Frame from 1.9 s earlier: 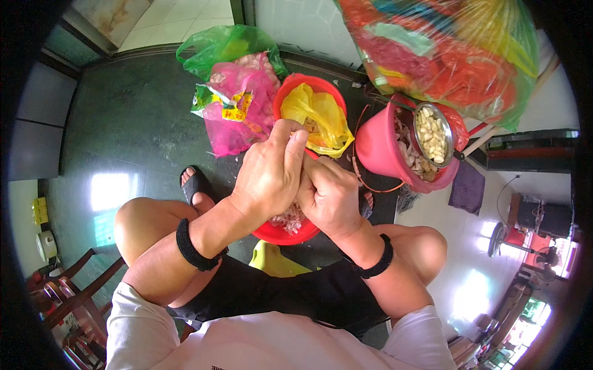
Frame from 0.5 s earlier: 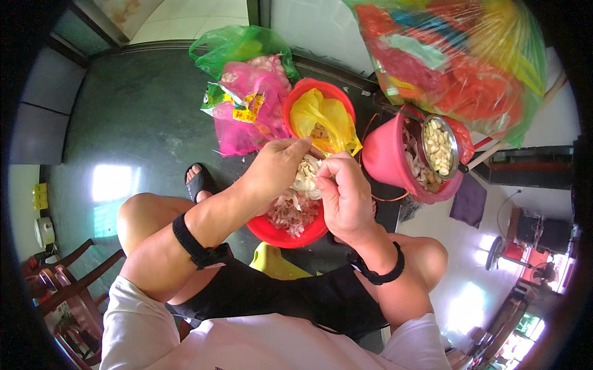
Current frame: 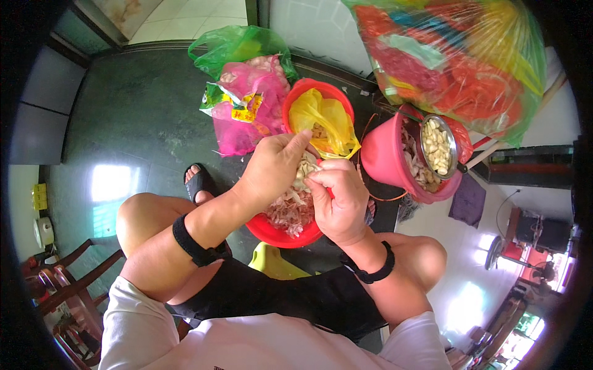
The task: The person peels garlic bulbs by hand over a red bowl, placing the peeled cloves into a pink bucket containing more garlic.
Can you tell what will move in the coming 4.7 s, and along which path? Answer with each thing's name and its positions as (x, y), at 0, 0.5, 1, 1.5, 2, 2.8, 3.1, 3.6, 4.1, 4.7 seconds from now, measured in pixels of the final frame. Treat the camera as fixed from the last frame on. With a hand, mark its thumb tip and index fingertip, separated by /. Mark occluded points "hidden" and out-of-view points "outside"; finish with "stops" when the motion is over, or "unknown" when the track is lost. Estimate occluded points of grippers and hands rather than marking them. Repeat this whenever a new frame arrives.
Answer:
garlic bulb: (305, 170) (292, 164) (290, 177) (297, 172) (311, 167) (303, 178) (308, 188) (311, 182) (313, 181) (300, 171)
left hand: (306, 132)/(311, 152) (289, 130)/(306, 149) (295, 160)/(301, 158) (294, 160)/(302, 158) (302, 151)/(317, 150) (297, 140)/(314, 144) (308, 163)/(319, 152) (304, 153)/(320, 149) (309, 149)/(328, 154) (321, 184)/(333, 158)
right hand: (307, 179)/(315, 174) (319, 175)/(317, 177) (307, 193)/(306, 188) (300, 182)/(304, 178) (327, 169)/(307, 172) (330, 166)/(306, 181) (311, 174)/(303, 181) (311, 170)/(305, 171) (322, 165)/(307, 164) (319, 160)/(300, 166)

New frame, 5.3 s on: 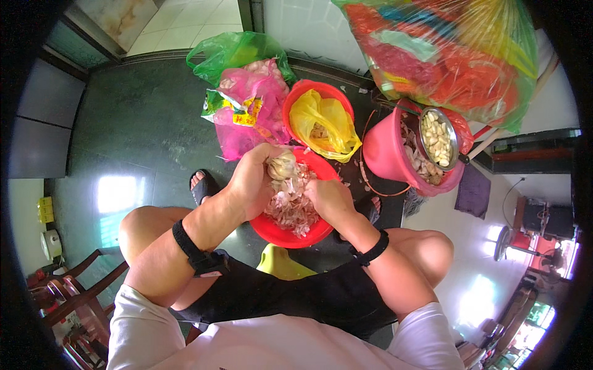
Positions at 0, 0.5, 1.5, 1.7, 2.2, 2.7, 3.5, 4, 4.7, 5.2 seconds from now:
garlic bulb: (282, 166) (293, 167) (309, 169) (303, 180) (288, 180) (282, 178) (296, 176) (289, 166) (289, 158) (296, 171)
left hand: (283, 141)/(295, 150) (290, 146)/(296, 154) (294, 140)/(307, 148) (301, 149)/(313, 152) (303, 153)/(307, 156) (301, 147)/(297, 156) (316, 182)/(322, 149) (315, 169)/(308, 152) (318, 163)/(318, 153) (321, 171)/(316, 162)
right hand: (307, 189)/(314, 189) (321, 156)/(308, 167) (328, 150)/(304, 163) (318, 154)/(305, 167) (321, 151)/(309, 172) (304, 176)/(308, 160) (317, 167)/(322, 159) (323, 166)/(323, 157) (336, 162)/(337, 151) (335, 161)/(338, 158)

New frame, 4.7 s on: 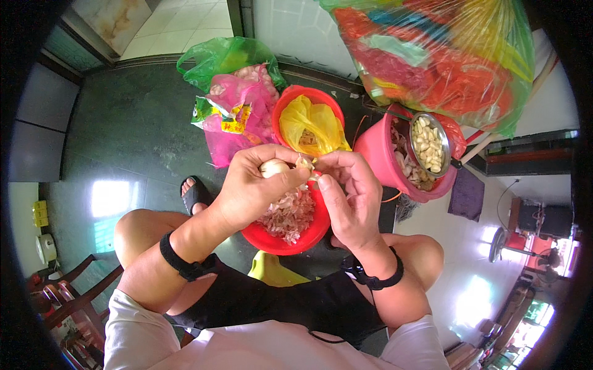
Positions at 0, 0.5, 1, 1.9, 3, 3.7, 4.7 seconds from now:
garlic bulb: (274, 169) (281, 182) (271, 162) (274, 168) (271, 168) (275, 163) (285, 167)
left hand: (303, 173)/(304, 164) (307, 182)/(302, 172) (301, 170)/(303, 151) (310, 177)/(303, 159) (300, 170)/(301, 154) (302, 172)/(301, 156) (316, 183)/(309, 160)

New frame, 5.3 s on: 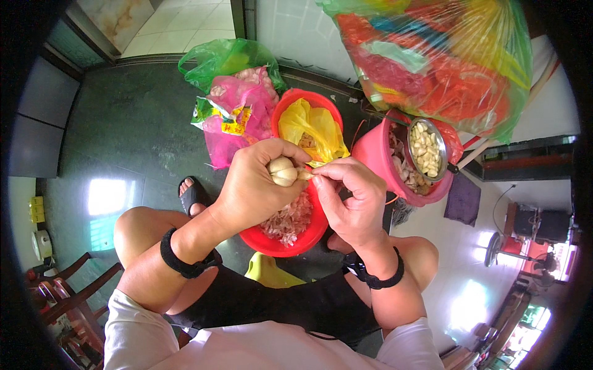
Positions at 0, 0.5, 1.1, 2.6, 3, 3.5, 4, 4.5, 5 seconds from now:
garlic bulb: (283, 171) (283, 168) (284, 169) (279, 177) (271, 168) (267, 158) (271, 163) (290, 198) (309, 182)
garlic clove: (304, 174) (315, 171) (313, 175) (308, 166) (294, 155) (301, 164) (299, 165) (379, 156) hidden
left hand: (304, 181)/(303, 163) (316, 187)/(320, 162) (313, 183)/(314, 155) (299, 162)/(309, 152) (285, 150)/(290, 140) (294, 173)/(298, 155) (300, 175)/(297, 166) (312, 170)/(313, 178) (301, 168)/(327, 163)
right hand: (318, 177)/(320, 170) (325, 168)/(322, 171) (326, 171)/(325, 162) (314, 183)/(321, 176) (317, 177)/(323, 173) (302, 196)/(307, 191) (294, 199)/(301, 176) (378, 162)/(373, 162) (387, 167)/(382, 158)

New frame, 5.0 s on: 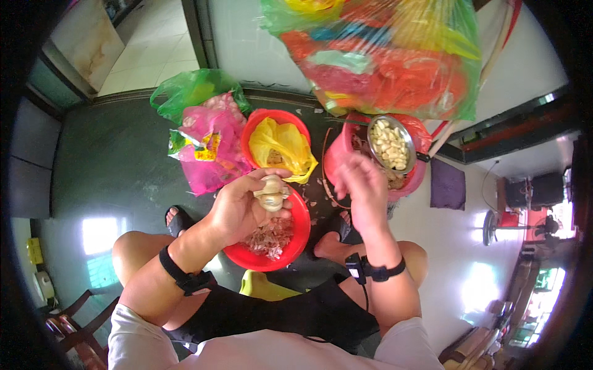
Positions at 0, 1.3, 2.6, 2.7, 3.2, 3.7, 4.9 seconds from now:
garlic bulb: (271, 193) (263, 174) (255, 194) (249, 189) (250, 195) (251, 194) (230, 177)
garlic clove: hidden hidden (280, 186) (272, 180) (269, 181) (266, 181) (261, 174)
left hand: (261, 182)/(286, 174) (264, 171)/(271, 159) (278, 193)/(274, 174) (275, 187)/(271, 170) (267, 184)/(265, 175) (262, 186)/(262, 176) (258, 182)/(264, 161)
right hand: (344, 168)/(339, 160) (264, 193)/(275, 177) (291, 171)/(284, 170) (287, 171)/(284, 164) (279, 184)/(280, 178) (275, 181)/(278, 177) (288, 183)/(285, 181)

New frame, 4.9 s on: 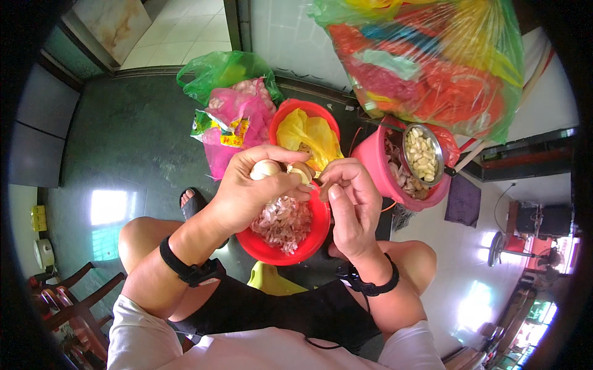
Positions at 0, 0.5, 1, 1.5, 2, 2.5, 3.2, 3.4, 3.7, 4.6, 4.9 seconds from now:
garlic bulb: (266, 170) (285, 190) (282, 186) (262, 172) (267, 171) (267, 169) (265, 186) (263, 189) (266, 198) (273, 203) (266, 195)
garlic clove: (300, 171) (302, 179) (302, 179) (297, 170) (299, 169) (301, 174) (298, 177) (294, 178) (296, 180) (296, 189) (289, 179)
left hand: (296, 180)/(304, 158) (300, 188)/(305, 170) (302, 186)/(303, 169) (297, 179)/(296, 161) (300, 177)/(299, 162) (294, 173)/(299, 162) (285, 182)/(305, 162) (275, 179)/(306, 166) (276, 174)/(309, 172) (289, 172)/(309, 185) (277, 162)/(297, 174)
right hand: (328, 185)/(326, 182) (309, 182)/(316, 175) (312, 171)/(317, 168) (321, 177)/(316, 174) (312, 172)/(317, 172) (313, 176)/(317, 177) (329, 174)/(327, 177) (334, 173)/(331, 178) (337, 177)/(325, 169) (316, 179)/(315, 183) (336, 175)/(329, 186)

